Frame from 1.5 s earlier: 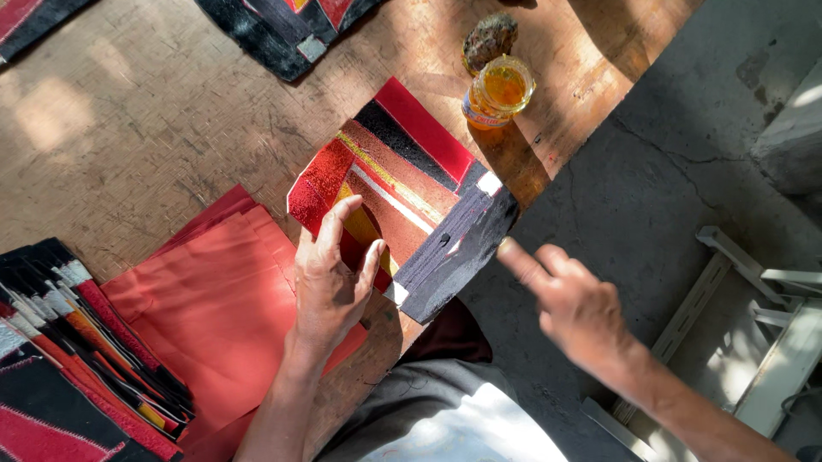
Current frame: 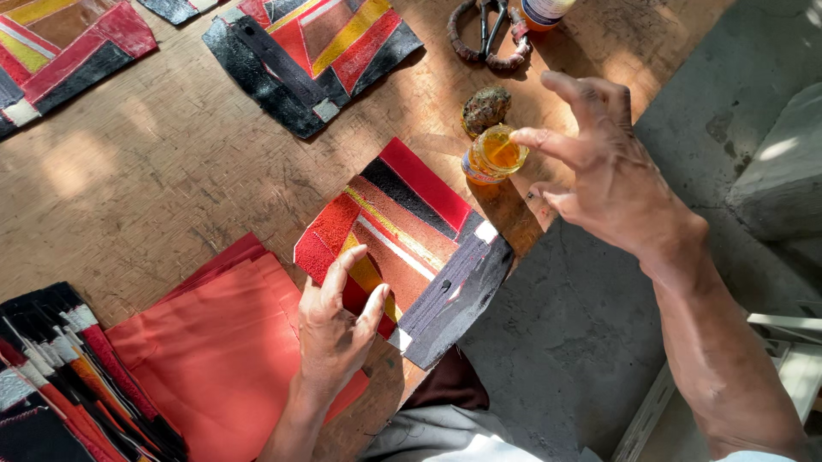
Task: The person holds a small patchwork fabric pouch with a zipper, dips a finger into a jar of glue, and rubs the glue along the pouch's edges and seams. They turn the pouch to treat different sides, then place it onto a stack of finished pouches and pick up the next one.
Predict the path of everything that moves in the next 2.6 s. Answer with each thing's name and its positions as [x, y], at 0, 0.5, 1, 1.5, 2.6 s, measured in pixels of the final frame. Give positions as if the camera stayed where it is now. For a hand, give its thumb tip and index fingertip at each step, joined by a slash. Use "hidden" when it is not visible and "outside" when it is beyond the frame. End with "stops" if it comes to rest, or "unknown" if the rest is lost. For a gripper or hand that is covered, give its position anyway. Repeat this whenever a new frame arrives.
right hand: [533, 196]/[515, 143] [542, 306]/[524, 234] [489, 374]/[455, 313] [470, 394]/[425, 346] [530, 298]/[505, 240]

